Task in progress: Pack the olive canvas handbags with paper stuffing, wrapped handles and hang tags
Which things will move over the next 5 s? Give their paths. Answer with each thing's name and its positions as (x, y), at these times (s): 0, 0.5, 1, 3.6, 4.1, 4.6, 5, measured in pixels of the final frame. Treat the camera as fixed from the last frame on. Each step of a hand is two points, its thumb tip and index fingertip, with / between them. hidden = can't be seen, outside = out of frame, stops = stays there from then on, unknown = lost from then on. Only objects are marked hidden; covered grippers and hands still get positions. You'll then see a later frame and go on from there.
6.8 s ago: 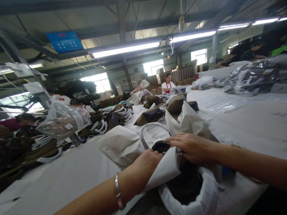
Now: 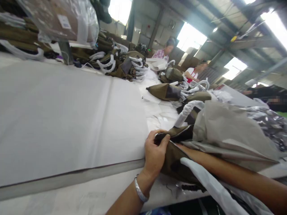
olive canvas handbag: (182, 158) (233, 183) (248, 197) (183, 158) (210, 173) (217, 178) (214, 180)
crumpled stuffing paper: (229, 134) (215, 141) (199, 140) hidden hidden hidden hidden
left hand: (168, 136)/(166, 133) (253, 158)/(263, 140) (253, 171)/(269, 142) (197, 168)/(188, 163) (231, 170)/(218, 168) (230, 170)/(227, 167) (234, 167)/(220, 165)

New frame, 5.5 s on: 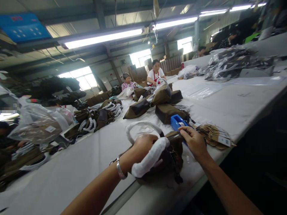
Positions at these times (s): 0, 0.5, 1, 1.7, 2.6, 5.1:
olive canvas handbag: (159, 160) (154, 163) (152, 169) (151, 168) (157, 178) (115, 153)

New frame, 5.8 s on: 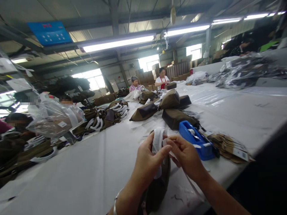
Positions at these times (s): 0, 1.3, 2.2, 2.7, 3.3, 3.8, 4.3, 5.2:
olive canvas handbag: (157, 182) (178, 198) (174, 199) (174, 199) (175, 203) (175, 195) (177, 184) (156, 162)
white serrated handle tie strip: (182, 167) (193, 166) (190, 150) (176, 143) (179, 145) (177, 141) (175, 154) (161, 148)
left hand: (170, 145)/(165, 135) (167, 144)/(170, 146) (171, 137)/(170, 135) (172, 137)/(172, 132) (177, 142)/(171, 128) (160, 124)/(156, 118) (182, 141)/(177, 147) (178, 173)/(173, 161)
right hand: (166, 141)/(165, 143) (186, 150)/(186, 167) (194, 153)/(184, 149) (178, 141)/(179, 149) (178, 142)/(177, 137) (197, 150)/(187, 150) (186, 135)/(180, 129) (187, 170)/(186, 164)

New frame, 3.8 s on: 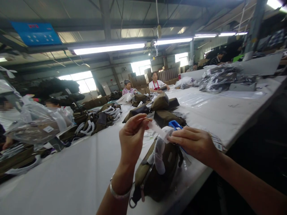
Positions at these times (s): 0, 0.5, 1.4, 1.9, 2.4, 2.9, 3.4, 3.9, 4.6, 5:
olive canvas handbag: (159, 173) (163, 169) (147, 156) (146, 154) stops
white serrated handle tie strip: (159, 131) (162, 145) (150, 141) stops
clear plastic tag fastener: hidden hidden hidden (181, 153) (176, 153) (179, 162) (177, 173) (181, 149) (177, 151) (175, 152)
left hand: (148, 120)/(145, 115) (167, 135)/(163, 140) (166, 164)/(161, 154) (164, 158)/(160, 149) (163, 159)/(158, 148) (170, 171)/(176, 170) (175, 171)/(177, 179) (165, 159)/(165, 152) (164, 160)/(163, 152) (166, 158)/(163, 152)
right hand: (177, 140)/(170, 140) (170, 130)/(167, 126) (173, 161)/(173, 157) (183, 155)/(179, 154) (180, 156)/(177, 156) (191, 159)/(187, 161) (184, 177)/(176, 173) (187, 149)/(181, 147) (183, 151)/(176, 149) (179, 155)/(174, 152)

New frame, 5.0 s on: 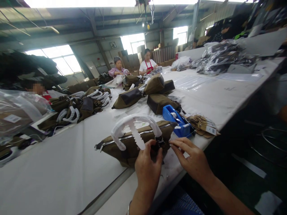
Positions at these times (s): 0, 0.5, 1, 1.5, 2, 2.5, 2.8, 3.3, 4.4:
clear plastic tag fastener: (169, 143) (167, 140) (165, 144) (165, 146) (165, 145) (161, 144) (162, 142) (172, 139) (172, 146)
left hand: (158, 149)/(156, 143) (157, 145)/(160, 142) (157, 145)/(158, 141) (159, 149)/(156, 143) (160, 151)/(158, 146) (156, 145)/(156, 142) (157, 145)/(158, 143) (150, 146)/(149, 142) (169, 151)/(172, 150)
right hand: (174, 146)/(169, 142) (171, 141)/(166, 139) (167, 145)/(165, 145) (166, 147)/(165, 148) (168, 148)/(167, 151) (164, 145)/(161, 145) (164, 142)/(160, 142) (179, 143)/(173, 139) (173, 147)/(174, 147)

